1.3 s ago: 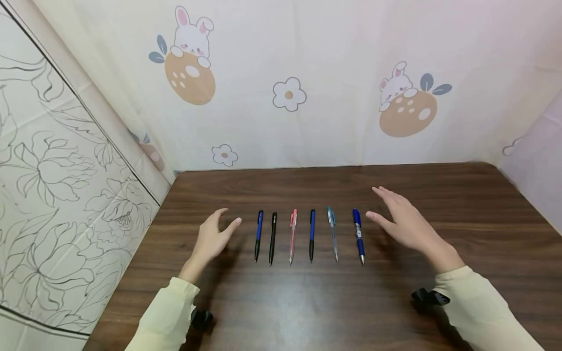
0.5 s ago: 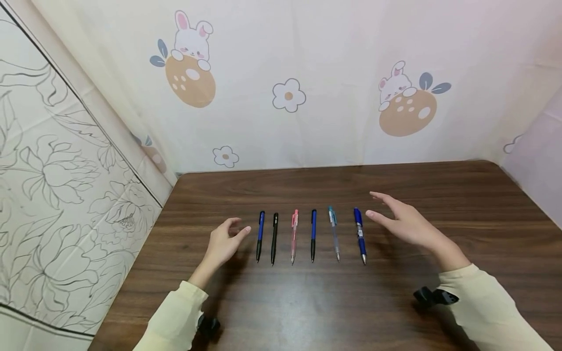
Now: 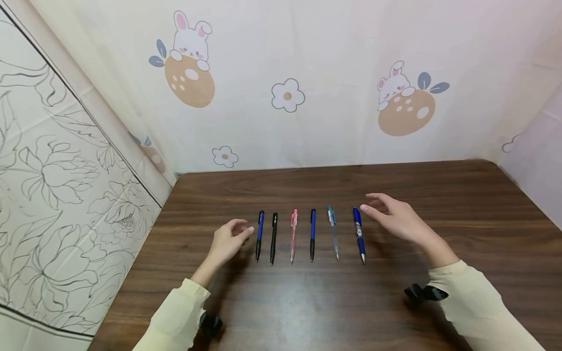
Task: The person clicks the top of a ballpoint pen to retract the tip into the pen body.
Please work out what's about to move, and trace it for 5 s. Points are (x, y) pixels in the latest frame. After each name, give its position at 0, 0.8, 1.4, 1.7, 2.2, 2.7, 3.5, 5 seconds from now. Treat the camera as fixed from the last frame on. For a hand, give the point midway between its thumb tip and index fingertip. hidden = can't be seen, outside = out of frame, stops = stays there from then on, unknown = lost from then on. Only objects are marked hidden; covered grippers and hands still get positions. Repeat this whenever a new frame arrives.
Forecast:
blue ballpoint pen with black grip: (259, 235) (259, 235) (259, 235) (259, 235) (260, 235) (261, 235) (263, 230) (284, 227)
left hand: (258, 227) (264, 236) (265, 238) (267, 239) (268, 241) (269, 241) (270, 239) (292, 235)
right hand: (373, 202) (368, 202) (362, 204) (358, 203) (350, 202) (341, 201) (331, 205) (315, 203)

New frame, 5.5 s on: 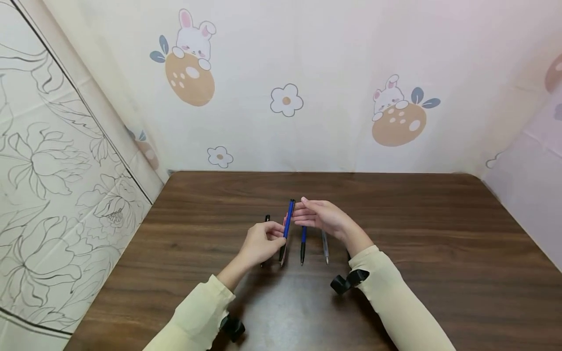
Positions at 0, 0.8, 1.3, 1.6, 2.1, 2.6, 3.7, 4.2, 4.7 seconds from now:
blue ballpoint pen with black grip: (286, 231) (300, 232) (304, 234) (306, 235) stops
left hand: (294, 238) (308, 239) (313, 240) (314, 238) (319, 240) stops

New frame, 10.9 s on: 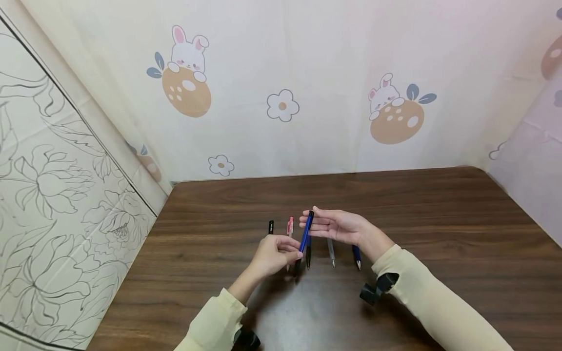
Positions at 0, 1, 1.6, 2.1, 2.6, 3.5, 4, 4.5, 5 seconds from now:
blue ballpoint pen with black grip: (303, 246) (273, 246) (264, 249) (254, 246) (251, 246) (247, 246) (246, 248) (247, 239) (247, 239)
left hand: (311, 254) (286, 251) (275, 250) (265, 251) (260, 252) (258, 254) (258, 251) (266, 243) (275, 249)
right hand: (316, 211) (332, 218) (340, 215) (346, 216) (348, 218) (347, 218) (346, 221) (345, 219) (343, 217)

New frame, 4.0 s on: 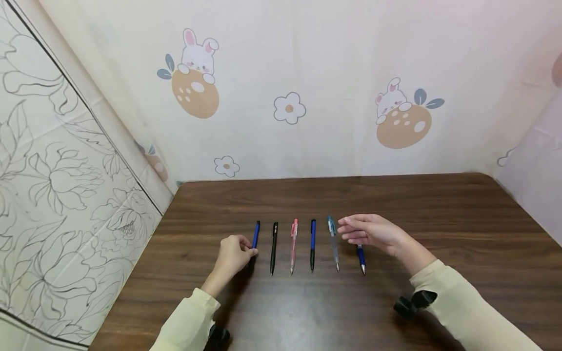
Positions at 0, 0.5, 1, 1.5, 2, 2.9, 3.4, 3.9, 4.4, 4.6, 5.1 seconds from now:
black ballpoint pen: (273, 249) (273, 249) (273, 249) (273, 249) (274, 247) (274, 247) (277, 243) (285, 243) (292, 241) (294, 242) (300, 247)
left hand: (262, 252) (270, 244) (279, 251) (283, 253) (284, 258) (280, 258) (285, 251) (294, 250) (301, 248) (304, 249) (310, 252)
right hand: (351, 224) (350, 222) (348, 220) (345, 220) (340, 222) (335, 220) (333, 221) (331, 222) stops

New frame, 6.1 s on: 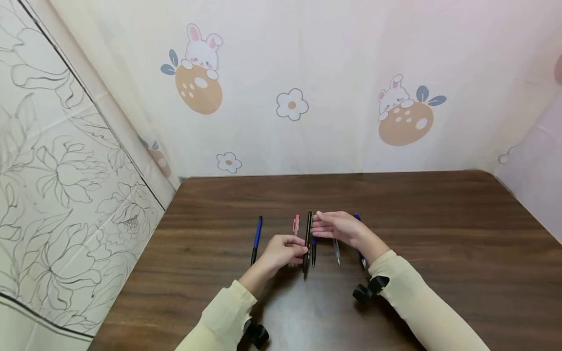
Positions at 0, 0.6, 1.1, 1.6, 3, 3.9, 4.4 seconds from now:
right hand: (323, 218) (319, 218) (318, 215) (317, 214) stops

